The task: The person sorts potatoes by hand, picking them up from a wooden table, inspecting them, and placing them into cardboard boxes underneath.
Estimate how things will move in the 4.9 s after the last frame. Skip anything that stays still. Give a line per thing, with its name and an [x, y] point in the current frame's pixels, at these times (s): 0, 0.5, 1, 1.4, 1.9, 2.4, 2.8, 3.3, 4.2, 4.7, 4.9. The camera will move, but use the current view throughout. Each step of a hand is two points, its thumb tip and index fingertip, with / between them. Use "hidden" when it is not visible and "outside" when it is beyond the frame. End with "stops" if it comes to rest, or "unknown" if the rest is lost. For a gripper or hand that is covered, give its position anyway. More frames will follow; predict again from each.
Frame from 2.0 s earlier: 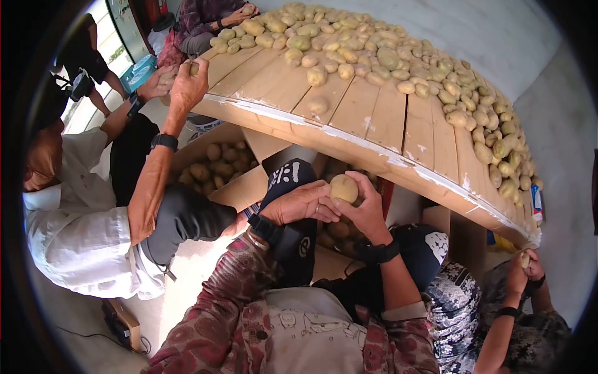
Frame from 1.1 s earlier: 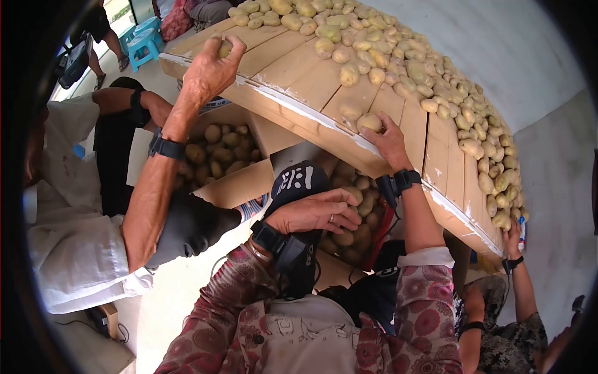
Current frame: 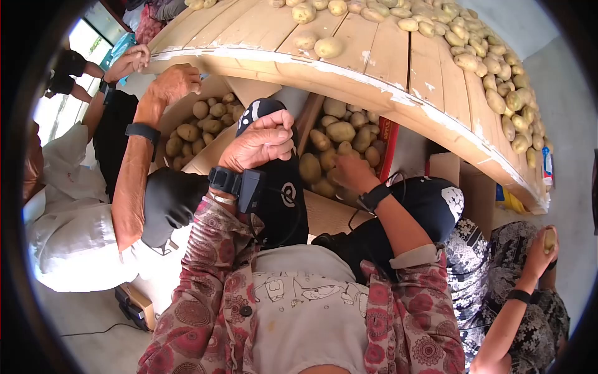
oval tan potato: hidden hidden [362, 130] [363, 134] [344, 140] [343, 132] [344, 129] [338, 124] [337, 139] [374, 101] [372, 78]
left hand: [286, 133]/[285, 128] [300, 137]/[295, 132] [311, 130]/[322, 127] [336, 143]/[346, 143] [335, 146]/[345, 132] [322, 134]/[333, 119] [320, 132]/[331, 120] [318, 122]/[330, 108] [328, 158]/[338, 106] [332, 140]/[338, 113] [334, 143]/[342, 118]
right hand: [336, 169]/[334, 159] [331, 175]/[329, 170] [375, 108]/[352, 109] [377, 108]/[356, 116] [362, 121]/[343, 120] [373, 128]/[355, 112] [366, 129]/[352, 125] [360, 135]/[352, 113] [354, 130]/[342, 128] [386, 108]/[383, 91] [379, 80]/[384, 70]

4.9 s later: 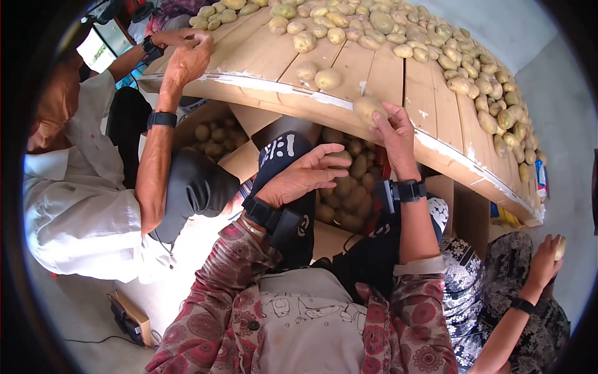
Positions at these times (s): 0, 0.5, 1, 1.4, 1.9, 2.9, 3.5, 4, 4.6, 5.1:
oval tan potato: [370, 111] [355, 92] stops
large greenish potato: hidden hidden hidden [312, 197] [312, 197] [356, 165] [354, 167] [346, 162] [336, 161] [371, 67]
left hand: [336, 172]/[343, 149] [332, 174]/[341, 152] [331, 171]/[340, 152] [307, 160]/[320, 139] [279, 153]/[292, 133] [295, 160]/[307, 139] [349, 177]/[352, 160] [325, 147]/[343, 164] [312, 139]/[334, 169] [313, 154]/[321, 159]
right hand: [376, 114]/[380, 104] [357, 96]/[362, 83] [358, 99]/[364, 83] [367, 143]/[363, 143] [307, 196]/[313, 183] [367, 141]/[348, 139] [363, 142]/[352, 140] [366, 146]/[351, 145] [338, 176]/[342, 143] [372, 69]/[377, 53]

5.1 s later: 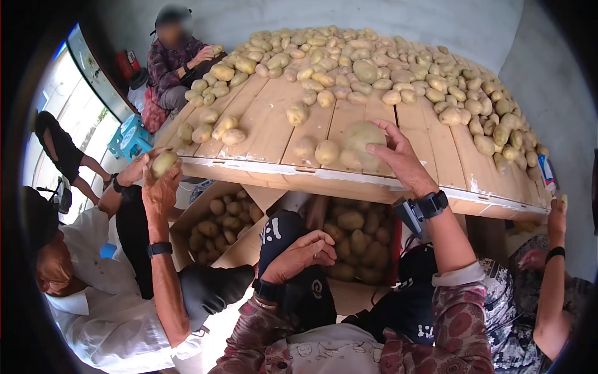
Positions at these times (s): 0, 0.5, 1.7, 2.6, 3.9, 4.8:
large greenish potato: [364, 142] [310, 117] [313, 124] stops
oblong pale potato: hidden hidden [359, 245] [352, 253] [361, 236] [356, 229]
left hand: [323, 242]/[331, 244] [314, 240]/[326, 239] [314, 240]/[327, 238] [324, 244]/[338, 240] [344, 239]/[359, 240] [347, 230]/[344, 213]
right hand: [367, 146]/[368, 122] [312, 124]/[310, 104] [360, 246]/[355, 240] [359, 259]/[343, 237] [376, 221]/[362, 217] [373, 213]/[358, 219]

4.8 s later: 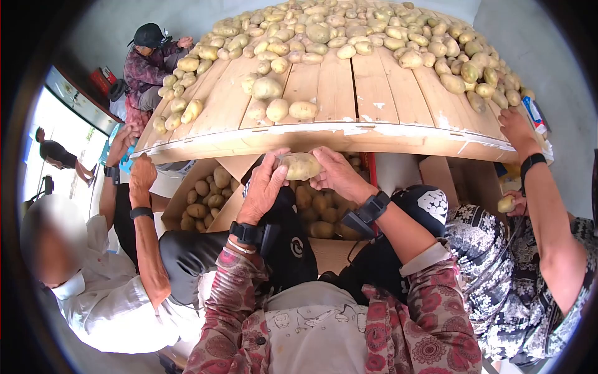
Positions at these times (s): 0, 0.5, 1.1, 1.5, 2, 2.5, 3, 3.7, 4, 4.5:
oblong pale potato: [301, 166] [284, 162] [318, 90] [296, 92] stops
large yellow potato: hidden hidden hidden hidden hidden hidden hidden [293, 178] [311, 181] [301, 167]
left hand: [287, 166]/[288, 153] [259, 152]/[273, 152] [254, 154]/[256, 153] [252, 156]/[253, 154] [256, 156]/[258, 154] [253, 156]/[254, 156] [260, 158]/[261, 157] [281, 172]/[281, 155] [302, 166]/[303, 164] [281, 158]/[289, 155]
right hand: [317, 150]/[307, 159] [285, 172]/[287, 147] [320, 85]/[329, 83] [295, 85]/[301, 83] [294, 94]/[297, 88] [302, 160]/[306, 167] [317, 184]/[318, 169] [300, 159]/[288, 169] [315, 157]/[304, 176] [327, 149]/[309, 162]

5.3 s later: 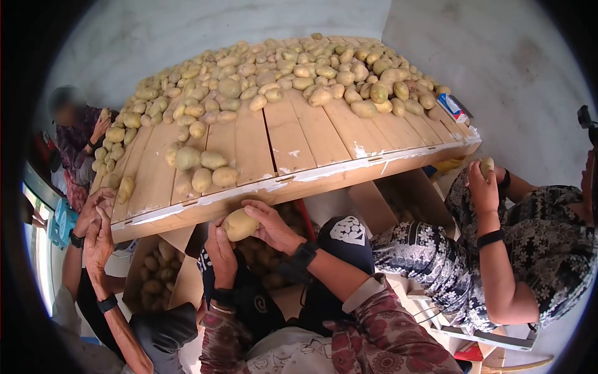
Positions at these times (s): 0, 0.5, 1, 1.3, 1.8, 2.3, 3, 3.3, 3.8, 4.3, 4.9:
large yellow potato: [240, 224] [240, 234] [242, 248] [245, 249] [246, 226] [251, 232] [248, 233] [247, 232] [246, 233] [249, 235] [251, 229]
left hand: [220, 228]/[228, 222] [220, 232]/[226, 227] [216, 236]/[221, 240] [224, 238]/[224, 240] [214, 230]/[224, 230] [233, 229]/[249, 232] [236, 233]/[245, 225] [235, 232]/[245, 226] [226, 228]/[242, 229] [225, 227]/[247, 231] [227, 231]/[242, 222]
right hand: [249, 207]/[242, 204] [245, 210]/[236, 206] [246, 220]/[234, 237] [245, 222]/[235, 242] [255, 206]/[244, 210] [246, 209]/[244, 210] [246, 208]/[242, 214] [245, 207]/[241, 213] [244, 208]/[240, 211] [250, 202]/[244, 212] [266, 189]/[249, 199]

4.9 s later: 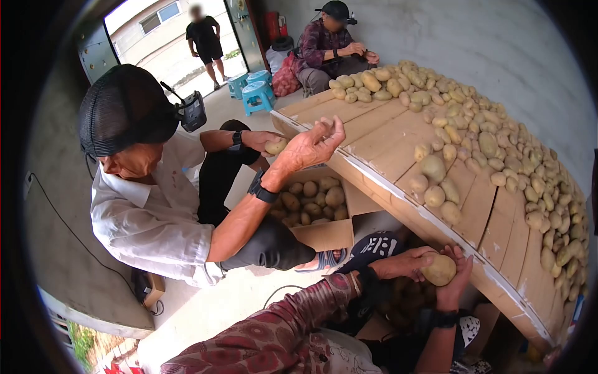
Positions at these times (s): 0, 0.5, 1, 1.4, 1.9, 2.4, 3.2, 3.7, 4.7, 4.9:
left hand: [433, 257]/[440, 259] [425, 243]/[442, 245] [422, 235]/[435, 238] [428, 251]/[431, 261] [432, 250]/[442, 250] [432, 251]/[445, 256] [433, 251]/[437, 263] [431, 258]/[438, 248] [433, 258]/[436, 246] [429, 263]/[436, 233]
right hand: [471, 255]/[456, 249] [459, 250]/[440, 245] [453, 249]/[441, 244] [467, 252]/[447, 243] [473, 253]/[449, 243] [456, 253]/[442, 251] [456, 254]/[448, 248] [459, 252]/[438, 255] [442, 259]/[442, 250] [430, 269]/[436, 253]

